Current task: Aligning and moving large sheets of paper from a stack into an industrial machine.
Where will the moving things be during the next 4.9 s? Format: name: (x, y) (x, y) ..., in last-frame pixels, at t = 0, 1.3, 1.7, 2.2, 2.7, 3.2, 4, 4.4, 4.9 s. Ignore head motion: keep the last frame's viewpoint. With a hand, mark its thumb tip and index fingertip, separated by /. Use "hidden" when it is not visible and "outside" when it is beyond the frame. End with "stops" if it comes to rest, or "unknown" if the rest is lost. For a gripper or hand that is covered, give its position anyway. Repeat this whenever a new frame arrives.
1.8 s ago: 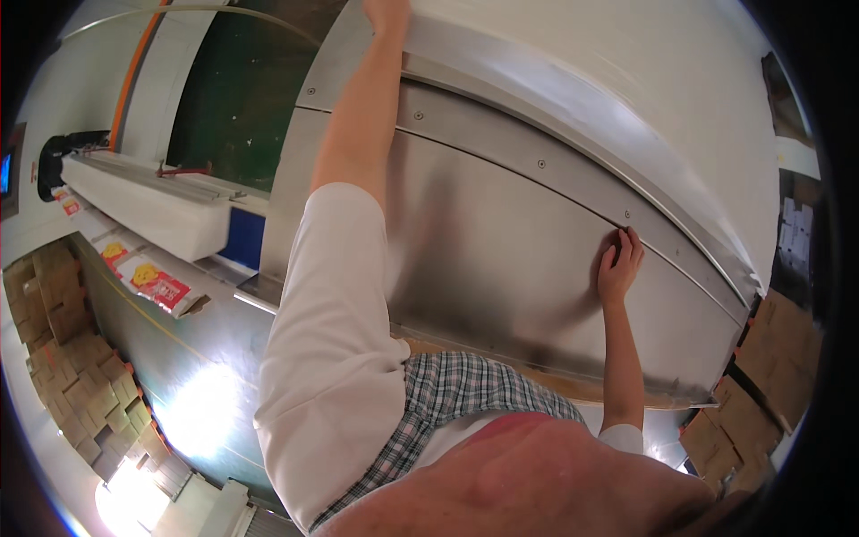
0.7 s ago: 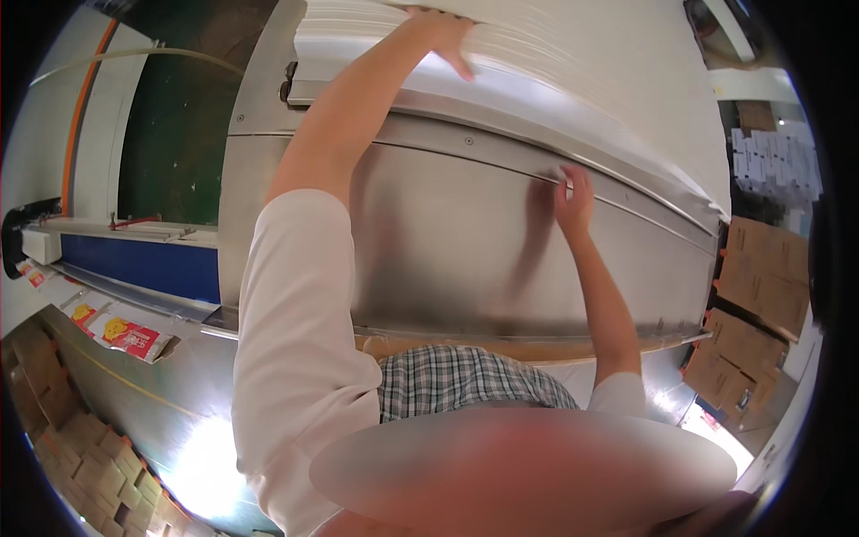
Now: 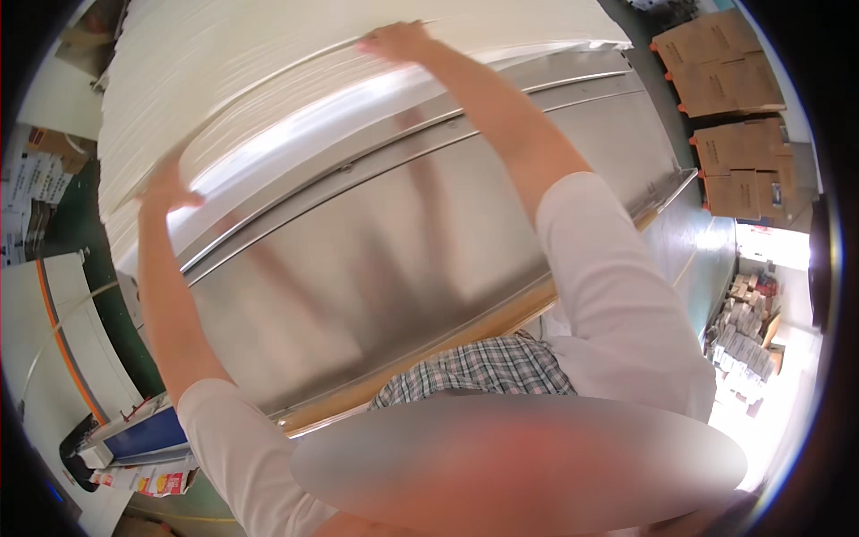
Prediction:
bundle of large white paper sheets: (275, 74) (468, 73) (494, 193) (496, 274) (444, 230) (446, 238) (437, 261) (471, 260) (503, 233)
left hand: (196, 203)/(174, 156) (129, 243)/(106, 217) (185, 349)/(160, 328) (256, 403)/(235, 385) (217, 339)/(221, 321) (427, 298)/(424, 280) (287, 276)/(278, 277) (279, 301)/(278, 310) (247, 334)/(239, 337)
right hand: (354, 53)/(366, 41) (637, 47)/(638, 27) (653, 123)/(653, 102) (648, 177)/(645, 159) (638, 132)/(617, 128) (563, 176)/(554, 155) (505, 212)/(497, 206) (568, 184)/(560, 173) (576, 159)/(570, 147)

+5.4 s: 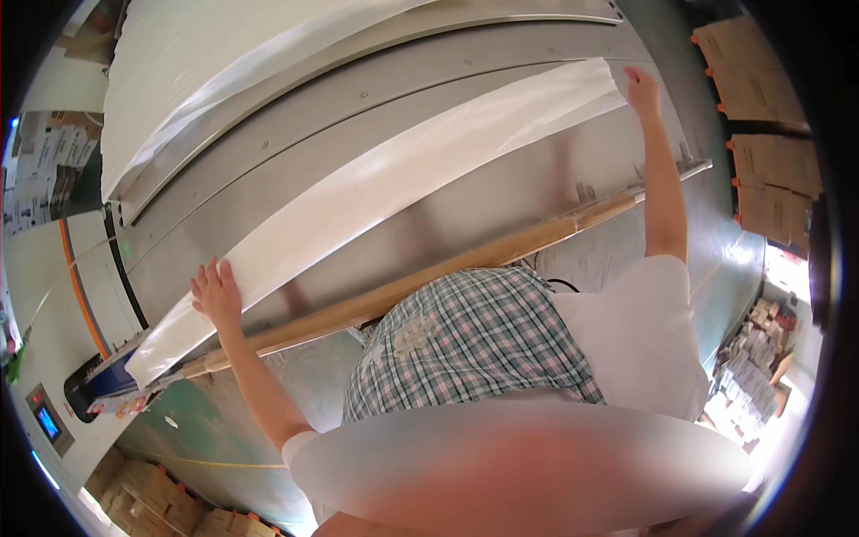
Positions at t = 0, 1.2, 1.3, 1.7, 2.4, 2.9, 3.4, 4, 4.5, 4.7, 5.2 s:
bundle of large white paper sheets: (383, 181) (264, 308) (264, 308) hidden hidden hidden hidden hidden hidden hidden hidden
left hand: (223, 264)/(211, 259) (424, 389)/(441, 371) (411, 399)/(428, 379) (354, 412)/(370, 405) (369, 433)/(372, 416) (295, 407)/(293, 390) (294, 412)/(288, 409) (299, 404)/(288, 397) (313, 397)/(298, 378) (308, 402)/(296, 383) (319, 418)/(301, 394)
right hand: (624, 76)/(622, 69) (345, 255)/(328, 246) (357, 332)/(347, 330) (337, 398)/(332, 384) (315, 382)/(312, 371) (354, 345)/(351, 341) (286, 381)/(279, 385) (311, 378)/(292, 374) (319, 380)/(303, 379) stops

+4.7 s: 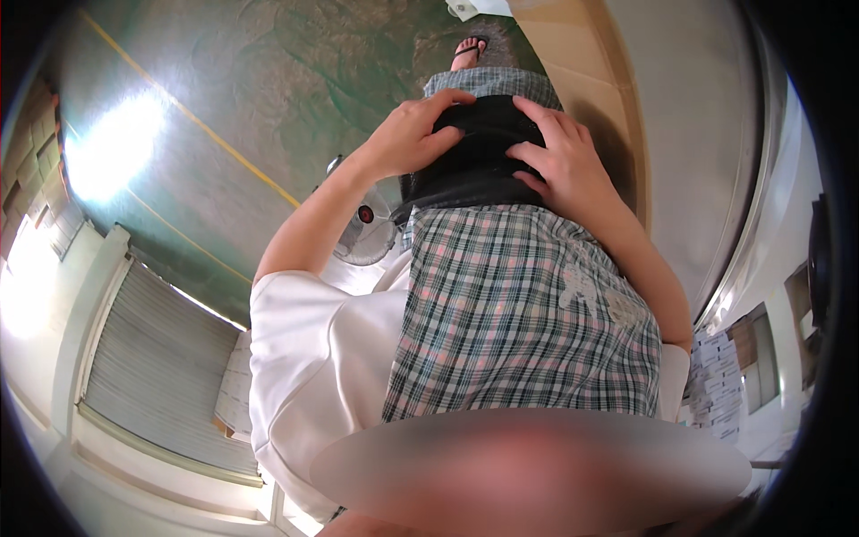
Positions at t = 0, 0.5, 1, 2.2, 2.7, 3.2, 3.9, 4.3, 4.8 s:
left hand: (450, 134)/(469, 99) (421, 154)/(441, 105) (454, 105)/(462, 104) (449, 101)/(455, 104) (456, 141)/(458, 86) (436, 134)/(433, 103) (449, 159)/(454, 109) (442, 190)/(438, 124) (446, 189)/(433, 125)
right hand: (528, 175)/(519, 153) (527, 167)/(516, 149) (530, 153)/(517, 125) (517, 145)/(505, 125) (519, 148)/(501, 117) (518, 144)/(491, 131) (517, 157)/(477, 97) (511, 155)/(482, 95) (505, 160)/(457, 107)

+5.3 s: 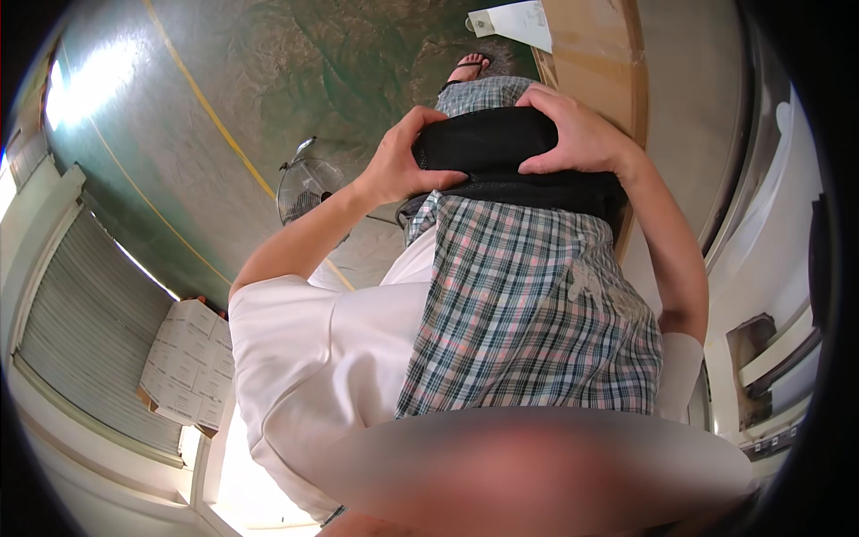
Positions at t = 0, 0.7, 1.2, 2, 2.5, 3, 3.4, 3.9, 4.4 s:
left hand: (459, 179)/(444, 121) (464, 179)/(451, 118) (460, 184)/(459, 123) (450, 161)/(443, 119) (450, 128)/(458, 112) (462, 134)/(466, 103) (456, 126)/(472, 110) (402, 143)/(424, 113) (429, 150)/(461, 103)
right hand: (526, 168)/(522, 109) (530, 165)/(514, 109) (525, 173)/(495, 116) (513, 152)/(502, 103) (503, 134)/(498, 107) (495, 120)/(491, 114) (505, 147)/(482, 103) (490, 138)/(468, 99) (491, 154)/(475, 103)

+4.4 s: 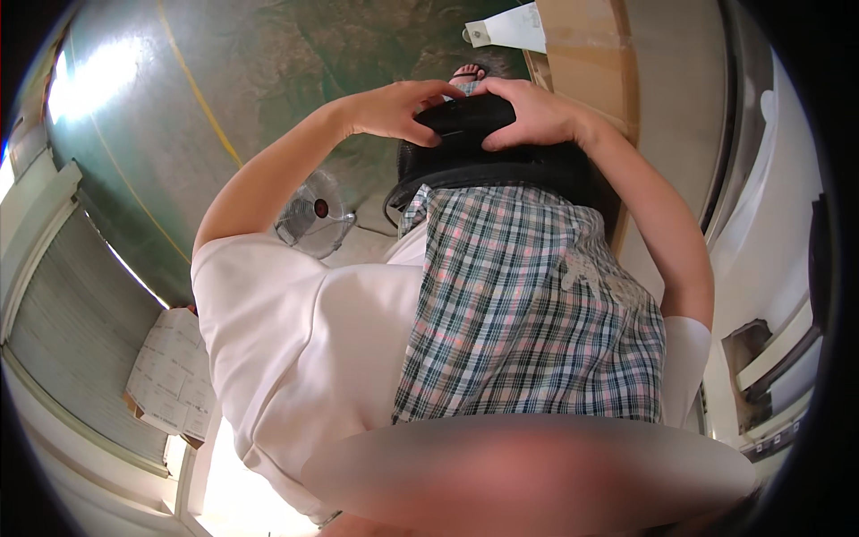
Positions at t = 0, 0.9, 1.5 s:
left hand: (431, 140)/(463, 97) (444, 177)/(474, 88) (453, 163)/(472, 69)
right hand: (492, 145)/(477, 98) (522, 167)/(486, 84) (516, 150)/(487, 78)

